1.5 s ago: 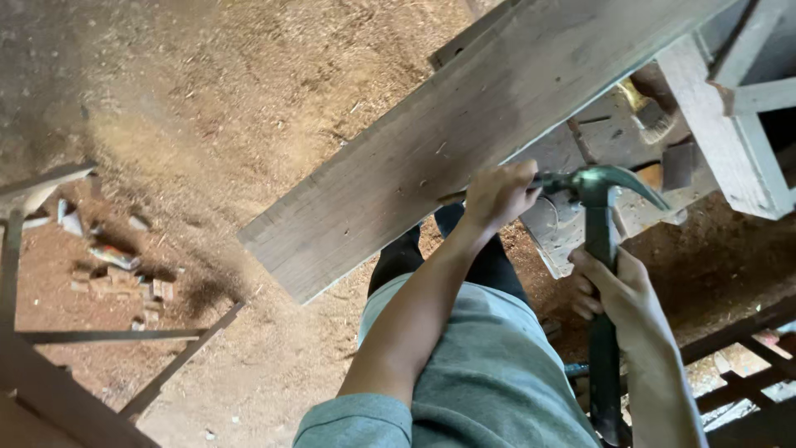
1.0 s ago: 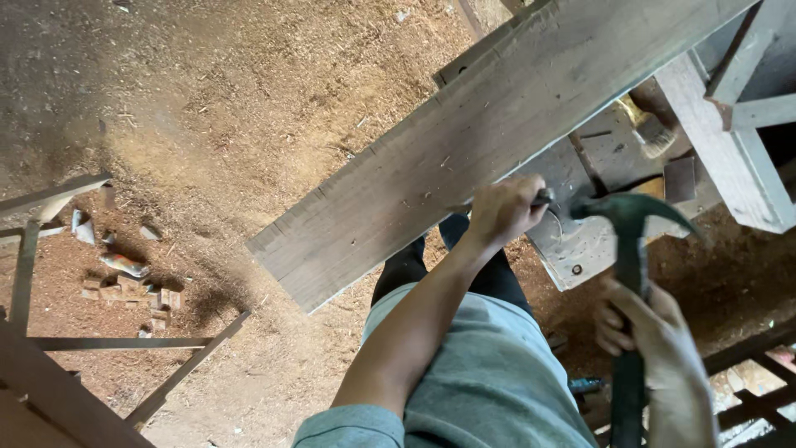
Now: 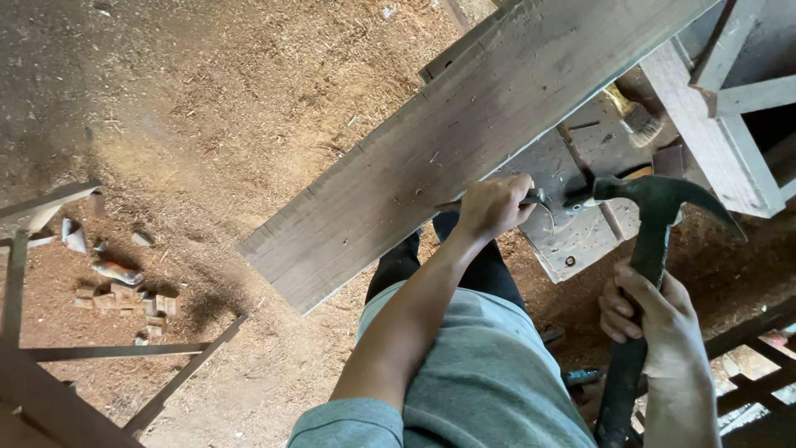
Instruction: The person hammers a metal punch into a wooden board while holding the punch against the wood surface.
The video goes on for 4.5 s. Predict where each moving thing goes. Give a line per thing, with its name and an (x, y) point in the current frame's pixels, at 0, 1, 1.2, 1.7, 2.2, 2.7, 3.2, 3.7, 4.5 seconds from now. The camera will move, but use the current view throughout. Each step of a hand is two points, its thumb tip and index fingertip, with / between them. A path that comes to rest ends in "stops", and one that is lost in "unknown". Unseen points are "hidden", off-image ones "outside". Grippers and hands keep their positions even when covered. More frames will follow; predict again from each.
right hand: (615, 267)/(610, 271) (585, 285)/(587, 297) (611, 278)/(616, 289) (607, 267)/(605, 271) (638, 281)/(638, 286) (609, 258)/(611, 269) (592, 268)/(595, 272) (604, 273)/(606, 281) (609, 259)/(605, 270)

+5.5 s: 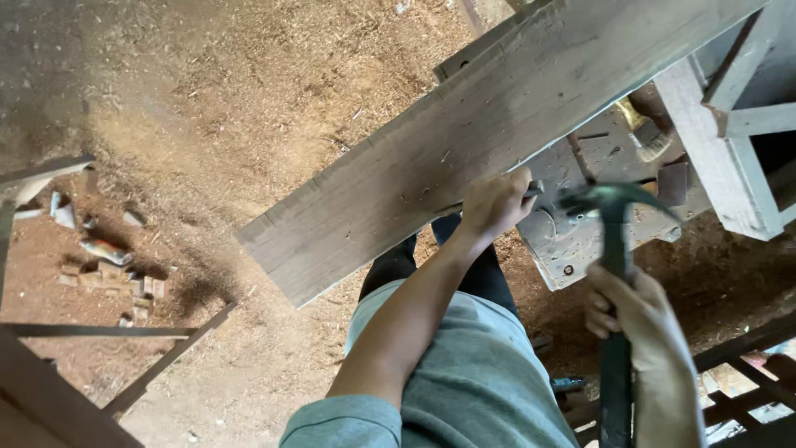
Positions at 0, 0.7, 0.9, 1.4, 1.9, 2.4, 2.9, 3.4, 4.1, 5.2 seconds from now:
left hand: (535, 190)/(523, 190) (535, 191)/(522, 193) (534, 194)/(522, 192) (527, 196)/(523, 184) (516, 205)/(508, 197) (509, 215)/(501, 215) (523, 219)/(518, 215) (524, 220)/(510, 218) (515, 215)/(511, 205) (519, 204)/(512, 204)
right hand: (597, 272)/(602, 279) (584, 263)/(584, 249) (597, 258)/(605, 263) (567, 274)/(575, 283) (556, 294)/(557, 301) (551, 316)/(567, 333) (569, 300)/(575, 305) (651, 333)/(641, 338) (579, 291)/(575, 301) (584, 280)/(582, 294)

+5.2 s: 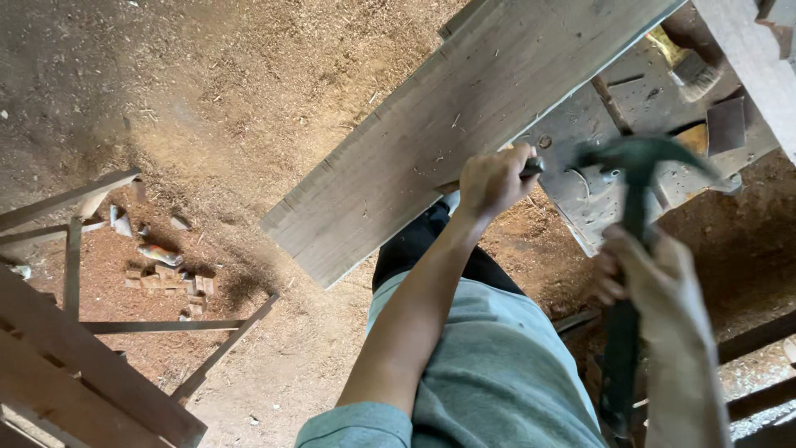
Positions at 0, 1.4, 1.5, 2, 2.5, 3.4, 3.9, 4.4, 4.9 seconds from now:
right hand: (607, 233)/(606, 248) (622, 234)/(621, 235) (619, 230)/(614, 214) (593, 243)/(594, 264) (588, 240)/(593, 257) (597, 241)/(603, 257) (607, 236)/(614, 254) (620, 233)/(623, 246) (581, 230)/(588, 243)

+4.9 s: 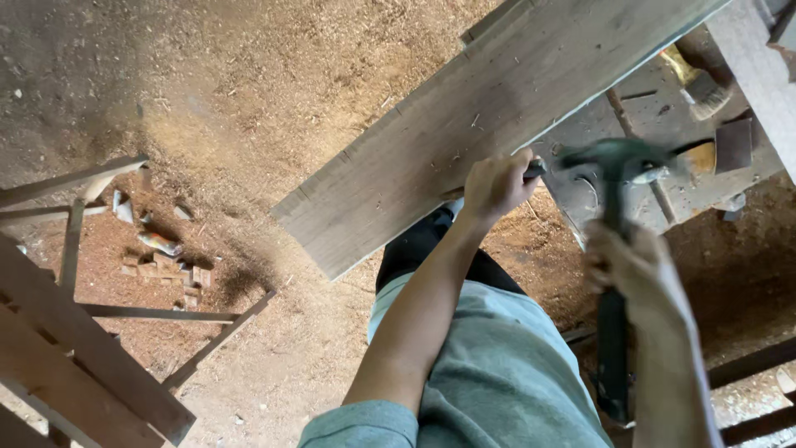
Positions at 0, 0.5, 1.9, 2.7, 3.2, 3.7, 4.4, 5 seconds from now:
left hand: (536, 170)/(528, 164) (536, 168)/(527, 162) (517, 184)/(510, 174) (524, 190)/(519, 182) (518, 190)/(516, 186) (514, 187)/(507, 173) (512, 184)/(507, 172) (513, 192)/(505, 181)
right hand: (597, 225)/(603, 238) (584, 230)/(593, 249) (566, 261)/(579, 281) (601, 266)/(607, 279) (565, 266)/(577, 284) (564, 268)/(579, 291) (581, 238)/(592, 259) (580, 258)/(589, 278)

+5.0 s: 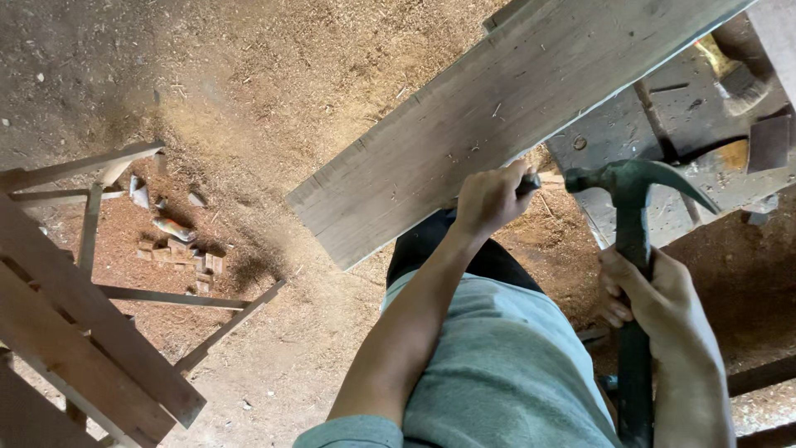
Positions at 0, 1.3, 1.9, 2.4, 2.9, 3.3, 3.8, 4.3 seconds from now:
left hand: (533, 186)/(525, 174) (517, 197)/(510, 190) (524, 209)/(521, 199) (524, 197)/(513, 196) (527, 200)/(516, 200) (515, 204)/(510, 207) (511, 204)/(501, 199) (516, 205)/(509, 201)
right hand: (604, 256)/(612, 277) (561, 272)/(572, 287) (579, 304)/(583, 313) (556, 287)/(562, 300) (557, 286)/(562, 299) (539, 286)/(550, 302) (545, 286)/(551, 306) (546, 292)/(546, 308)

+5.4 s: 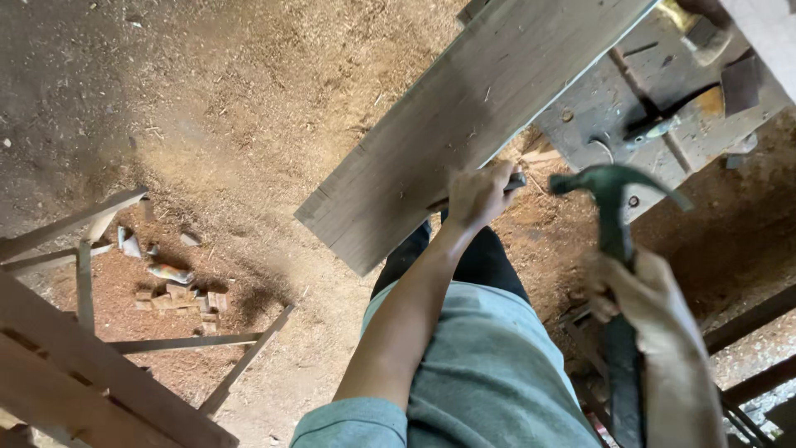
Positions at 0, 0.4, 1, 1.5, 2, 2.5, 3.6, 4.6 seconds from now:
left hand: (517, 185)/(511, 177) (514, 187)/(512, 173) (518, 181)/(513, 172) (515, 189)/(507, 185) (514, 189)/(509, 186) (509, 185)/(503, 180) (533, 174)/(522, 178) (429, 166)/(416, 190)
right hand: (582, 261)/(592, 273) (589, 245)/(594, 250) (584, 242)/(591, 253) (570, 256)/(584, 272) (597, 248)/(604, 263) (584, 237)/(596, 253) (560, 262)/(572, 272) (520, 262)/(532, 279)

